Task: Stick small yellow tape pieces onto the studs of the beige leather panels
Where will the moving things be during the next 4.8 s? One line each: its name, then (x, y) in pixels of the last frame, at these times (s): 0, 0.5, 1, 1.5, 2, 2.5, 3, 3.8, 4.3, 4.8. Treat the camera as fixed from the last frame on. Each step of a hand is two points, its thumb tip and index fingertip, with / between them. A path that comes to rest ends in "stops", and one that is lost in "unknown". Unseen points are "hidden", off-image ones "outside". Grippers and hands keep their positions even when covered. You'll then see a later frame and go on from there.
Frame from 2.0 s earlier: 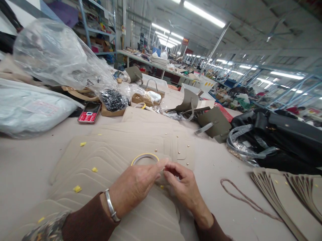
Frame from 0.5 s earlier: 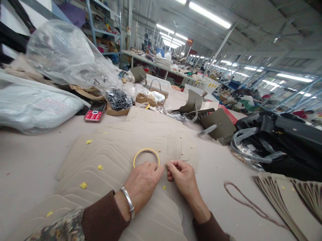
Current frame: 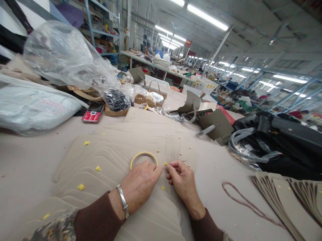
yellow tape roll: (144, 164) (141, 161) (147, 161) (145, 162) (144, 162) (135, 155) (130, 156) (127, 157) stops
small yellow tape piece: hidden hidden (161, 169) (165, 170) (168, 171) (170, 172) (166, 177) (188, 147) hidden hidden
left hand: (152, 175)/(156, 179) (148, 171)/(153, 175) (159, 171)/(167, 164) (160, 175)/(164, 170) (153, 174)/(156, 179) (145, 166)/(147, 171) (139, 167)/(141, 170) (133, 171)/(139, 175) (136, 173)/(139, 173) (129, 173)/(137, 176)
right hand: (168, 164)/(168, 166) (164, 175)/(163, 181) (165, 169)/(160, 164) (163, 173)/(158, 175) (162, 175)/(161, 180) (174, 168)/(172, 173) (166, 179)/(165, 178) (177, 155)/(181, 147) (164, 162)/(180, 147) (162, 165)/(177, 145)

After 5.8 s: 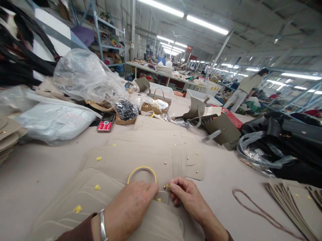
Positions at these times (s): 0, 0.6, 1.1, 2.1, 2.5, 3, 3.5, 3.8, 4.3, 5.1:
yellow tape roll: (142, 179) (143, 181) (142, 180) (149, 170) (150, 172) (148, 172) (142, 173) (142, 174) (141, 174) (146, 173)
left hand: (148, 195)/(153, 200) (148, 199)/(154, 202) (146, 197)/(152, 200) (158, 182)/(169, 171) (158, 186)/(169, 169) (158, 182)/(160, 191) (149, 185)/(154, 189) (149, 186)/(154, 190) (148, 184)/(153, 190) (155, 184)/(163, 172)
right hand: (171, 182)/(169, 189) (167, 190)/(166, 197) (168, 184)/(168, 183) (172, 181)/(171, 188) (169, 182)/(164, 185) (167, 179)/(165, 184) (169, 177)/(167, 183) (168, 178)/(167, 177) (167, 178)/(164, 181) (163, 183)/(157, 185)

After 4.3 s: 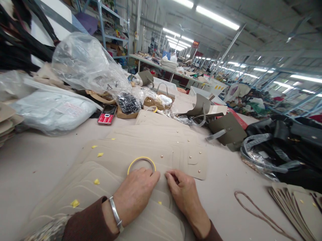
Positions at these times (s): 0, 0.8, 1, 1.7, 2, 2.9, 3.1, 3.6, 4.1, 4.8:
yellow tape roll: (141, 170) (147, 170) (147, 169) (140, 162) (141, 165) (143, 163) (143, 162) (143, 163) (142, 165) (144, 175)
small yellow tape piece: hidden (159, 175) (160, 172) (161, 163) (158, 163) hidden hidden (164, 164) stops
left hand: (149, 181)/(154, 187) (156, 182)/(165, 170) (155, 182)/(159, 183) (148, 174)/(151, 177) (147, 178)/(152, 182) (149, 175)/(157, 176) (151, 175)/(161, 163) (152, 176)/(154, 177) (149, 178)/(152, 182) (151, 196)/(151, 200)
right hand: (169, 176)/(166, 179) (165, 182)/(159, 183) (167, 181)/(162, 187) (163, 162)/(162, 167) (163, 162)/(160, 165) (167, 158)/(164, 156) (165, 167)/(161, 160) (160, 176)/(155, 179) (160, 171)/(162, 175) (164, 190)/(163, 195)

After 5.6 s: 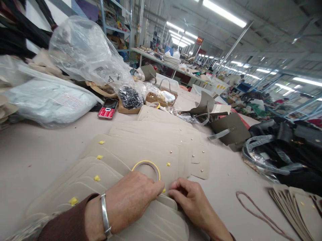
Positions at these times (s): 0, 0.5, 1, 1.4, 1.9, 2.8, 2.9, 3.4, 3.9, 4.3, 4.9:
yellow tape roll: (146, 173) (147, 169) (153, 152) (152, 150) (155, 156) (156, 160) (159, 161) (150, 162) (148, 166) stops
small yellow tape piece: hidden hidden hidden hidden hidden hidden hidden (171, 167) (167, 180) (168, 184) (168, 184)
left hand: (151, 191)/(154, 199) (154, 185)/(155, 191) (161, 163)/(163, 165) (159, 161)/(163, 163) (158, 169)/(170, 164) (166, 172)/(166, 181) (167, 174)/(167, 182) (157, 176)/(161, 180) (152, 181)/(158, 184) stops
right hand: (170, 191)/(168, 194) (165, 190)/(161, 196) (182, 171)/(177, 172) (172, 179)/(168, 180) (181, 170)/(176, 168) (174, 173)/(171, 176) (174, 169)/(173, 173) (172, 166)/(169, 169) (171, 183)/(169, 190) (171, 177)/(169, 177) (170, 183)/(166, 186)

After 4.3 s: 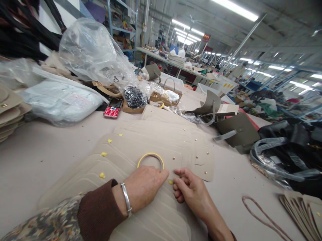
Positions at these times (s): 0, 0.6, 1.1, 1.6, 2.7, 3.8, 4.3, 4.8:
yellow tape roll: (151, 165) (151, 165) (152, 163) (157, 162) (151, 159) stops
small yellow tape piece: hidden hidden hidden (172, 169) (174, 162) hidden (175, 166) (175, 166)
left hand: (155, 181)/(161, 184) (155, 181)/(161, 184) (158, 176)/(162, 180) (167, 176)/(176, 164) (158, 172)/(163, 175) (157, 171)/(162, 175) stops
right hand: (174, 178)/(171, 178) (172, 184)/(168, 187) (173, 184)/(170, 187) (180, 176)/(175, 171) (175, 159)/(175, 164) (175, 164)/(171, 164) (177, 185)/(172, 187) (173, 188)/(168, 193)

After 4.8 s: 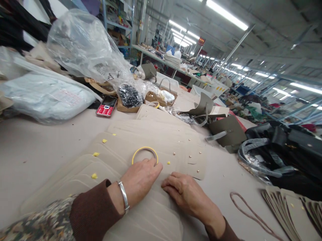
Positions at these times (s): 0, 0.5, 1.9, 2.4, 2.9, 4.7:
yellow tape roll: (145, 159) (151, 149) (157, 161) (151, 166) (152, 161) (151, 161)
left hand: (152, 172)/(156, 177) (157, 160)/(159, 165) (166, 176)/(166, 185) (159, 179)/(161, 184) (159, 176)/(160, 181) (148, 172)/(147, 168)
right hand: (168, 187)/(162, 192) (184, 168)/(177, 160) (174, 172)/(173, 177) (172, 177)/(171, 182) (172, 175)/(171, 176) unknown

